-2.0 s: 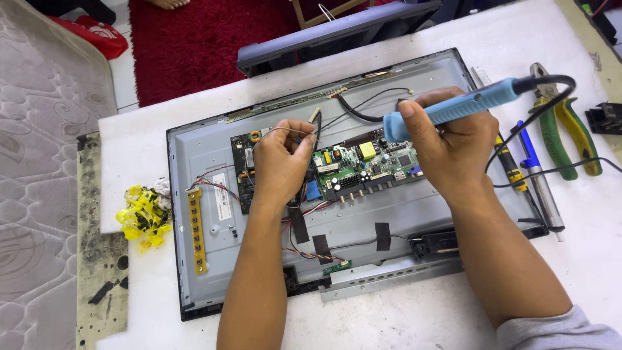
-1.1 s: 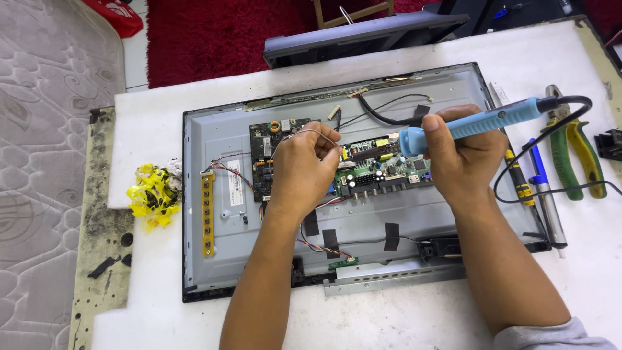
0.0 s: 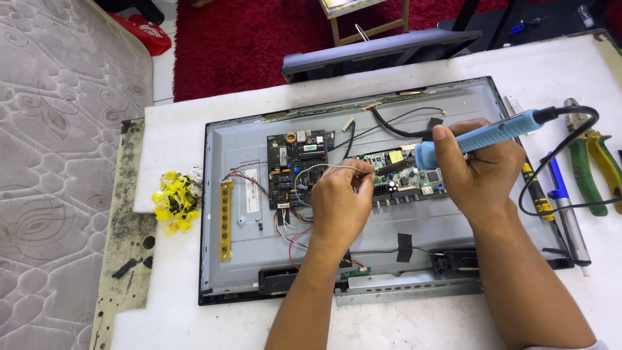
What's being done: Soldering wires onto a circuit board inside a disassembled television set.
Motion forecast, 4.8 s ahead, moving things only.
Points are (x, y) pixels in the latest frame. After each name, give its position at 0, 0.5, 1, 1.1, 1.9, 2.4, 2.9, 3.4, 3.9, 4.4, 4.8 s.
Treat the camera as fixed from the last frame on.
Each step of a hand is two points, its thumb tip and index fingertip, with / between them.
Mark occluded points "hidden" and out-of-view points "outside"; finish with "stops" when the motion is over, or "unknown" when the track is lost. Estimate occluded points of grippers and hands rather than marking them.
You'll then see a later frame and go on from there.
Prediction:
light blue soldering iron: (462, 143) (463, 145) (457, 146) (459, 144) (457, 146) (453, 146) (445, 149) (450, 152) stops
left hand: (368, 176)/(372, 177) (369, 178)/(374, 176) (371, 181)/(376, 175) (367, 178)/(372, 172) (363, 174)/(366, 169) (367, 171)/(370, 167) (348, 176)/(353, 175) (363, 180)/(367, 176) stops
right hand: (442, 127)/(444, 153) (445, 127)/(449, 148) (438, 128)/(441, 150) (441, 127)/(444, 151) (437, 129)/(442, 148) (433, 130)/(439, 143) (423, 136)/(431, 154) (424, 138)/(433, 147) (417, 141)/(428, 151) stops

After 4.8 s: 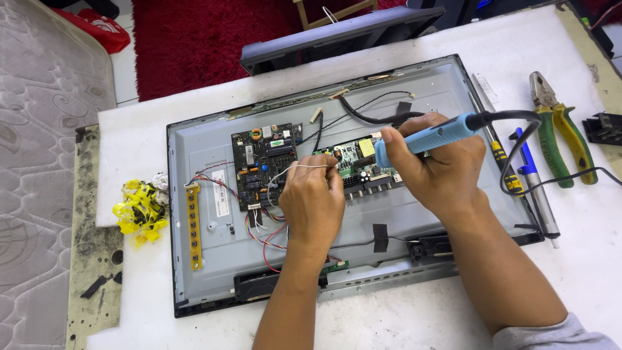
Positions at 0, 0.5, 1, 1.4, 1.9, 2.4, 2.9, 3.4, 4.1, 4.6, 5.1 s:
light blue soldering iron: (413, 142) (415, 145) (406, 146) (408, 146) (420, 143) (410, 150) (412, 144) (502, 106) (495, 100) (480, 105) (487, 114)
silver solder wire: (294, 166) (289, 167) (280, 165) (290, 166) (301, 165) (299, 166) (300, 165) (290, 169) (333, 147) (334, 155) (332, 154)
left hand: (329, 173)/(336, 168) (329, 173)/(334, 168) (321, 176)/(326, 170) (334, 176)/(338, 171) (339, 175)/(343, 171) (339, 172)/(345, 171) (337, 174)/(339, 170) (339, 167)/(339, 166) (363, 159)/(366, 155) (370, 172)/(372, 163) (370, 171)/(371, 166)
right hand: (383, 131)/(396, 141) (386, 135)/(399, 145) (377, 135)/(389, 143) (377, 136)/(392, 144) (390, 129)/(402, 139) (382, 137)/(394, 144) (382, 134)/(394, 141) (481, 79)/(481, 101) (478, 79)/(470, 108) (466, 87)/(452, 112) (469, 98)/(460, 122)

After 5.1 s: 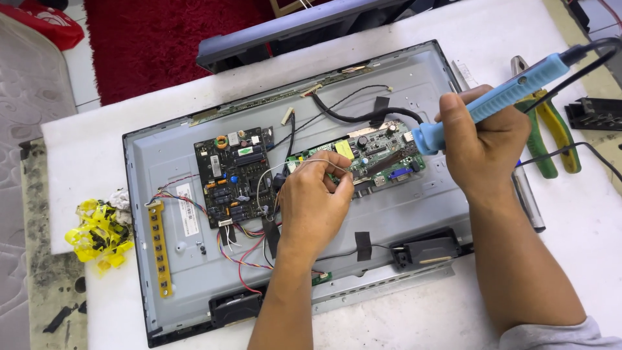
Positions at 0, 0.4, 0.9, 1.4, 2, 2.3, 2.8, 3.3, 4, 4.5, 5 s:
light blue soldering iron: (468, 113) (472, 121) (475, 128) (462, 133) (476, 133) (462, 138) (456, 142) (467, 141) (457, 153) (461, 153) (515, 109)
silver solder wire: (304, 161) (300, 161) (299, 160) (306, 159) (304, 158) (292, 157) (300, 157) (311, 159) (314, 159) (314, 160) (279, 165)
left hand: (347, 178)/(348, 172) (340, 175)/(343, 172) (341, 174)/(344, 177) (347, 176)/(350, 172) (344, 168)/(346, 165) (331, 166)/(333, 161) (339, 168)/(344, 170) (349, 171)/(353, 170) (353, 172)/(354, 167) (354, 175)/(355, 170) (324, 163)/(328, 156)
right hand: (449, 95)/(440, 122) (449, 103)/(447, 137) (454, 108)/(449, 132) (440, 115)/(438, 140) (451, 114)/(453, 143) (435, 122)/(439, 141) (427, 128)/(441, 159) (437, 125)/(451, 160) (426, 136)/(435, 150) (430, 135)/(439, 152) (509, 83)/(486, 101)

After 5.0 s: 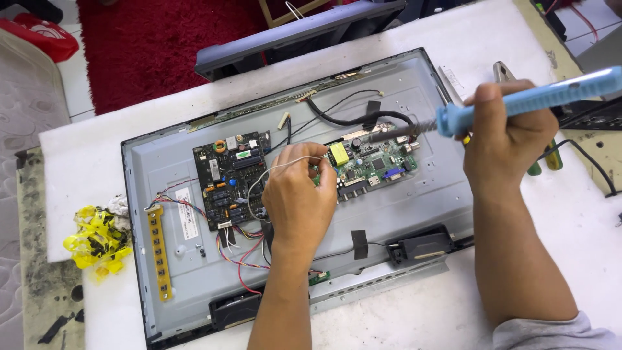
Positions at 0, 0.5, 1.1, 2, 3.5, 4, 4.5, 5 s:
light blue soldering iron: (496, 108) (455, 107) (468, 139) (477, 153) (473, 121) (457, 134) (449, 144) (448, 155)
silver solder wire: (277, 166) (266, 175) (257, 176) (268, 175) (284, 181) stops
green circuit board: (356, 167) (356, 167) (353, 175) (355, 178) (328, 176) stops
left hand: (320, 164)/(324, 156) (311, 193)/(317, 185) (309, 195)/(317, 187) (331, 182)/(336, 180) (335, 186)/(335, 180) (336, 193)/(338, 191) (333, 197)/(336, 191) (334, 198)/(338, 190)
right hand: (488, 84)/(469, 102) (474, 93)/(453, 94) (500, 129)/(467, 124) (513, 144)/(484, 145) (503, 99)/(465, 108) (473, 109)/(441, 130) (467, 121)/(432, 139) (465, 133)/(436, 145)

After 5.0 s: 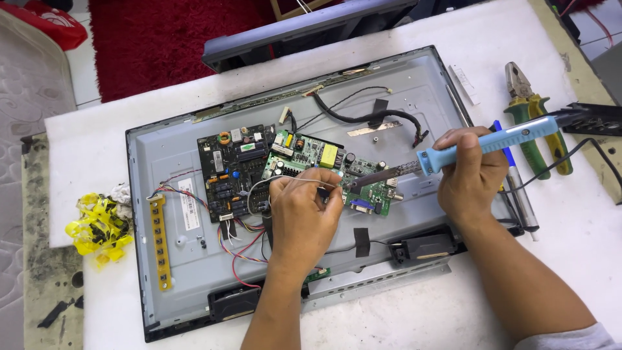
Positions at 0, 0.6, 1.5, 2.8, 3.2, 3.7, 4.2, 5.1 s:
light blue soldering iron: (454, 154) (464, 163) (457, 168) (457, 170) (459, 170) (452, 173) (468, 163) (485, 168)
silver solder wire: (282, 177) (279, 177) (279, 177) (280, 178) (280, 177) (279, 176) (278, 178) (307, 187)
left hand: (335, 194)/(339, 185) (332, 187)/(333, 181) (330, 183)/(331, 179) (335, 187)/(335, 184) (334, 187)/(334, 182) (331, 185)/(332, 183) (331, 183)/(330, 180) (358, 188)/(360, 192)
right hand: (472, 131)/(442, 144) (483, 149)/(459, 155) (475, 158)/(453, 158) (472, 160)/(450, 161) (477, 159)/(454, 162) (466, 163)/(448, 163) (481, 150)/(463, 155) (501, 153)/(476, 160)

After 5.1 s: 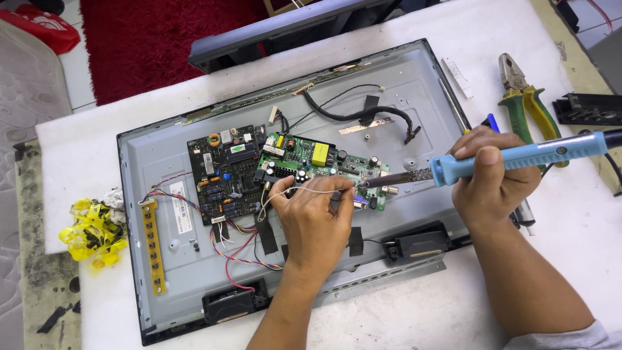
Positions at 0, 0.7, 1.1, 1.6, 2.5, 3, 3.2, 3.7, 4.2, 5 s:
light blue soldering iron: (476, 164) (477, 163) (474, 154) (473, 150) (467, 155) (467, 152) (473, 149) (467, 151) (457, 159) (468, 156)
silver solder wire: (297, 188) (297, 188) (297, 188) (298, 187) (297, 188) (299, 191) (300, 192) (291, 192) (279, 191) (281, 190)
left hand: (349, 187)/(350, 191) (347, 190)/(352, 192) (346, 192)/(351, 194) (344, 196)/(350, 196) (346, 196)/(350, 196) (346, 196)/(351, 195) (345, 198)/(351, 195) (341, 195)/(344, 195) (332, 197)/(335, 195) (330, 185)/(336, 187)
right hand: (491, 149)/(467, 156) (489, 145)/(469, 152) (489, 133)/(464, 147) (490, 129)/(466, 144) (482, 134)/(459, 148) (482, 130)/(457, 145) (492, 129)/(467, 139) (487, 128)/(461, 144) (475, 140)/(448, 152) (485, 141)/(459, 147)

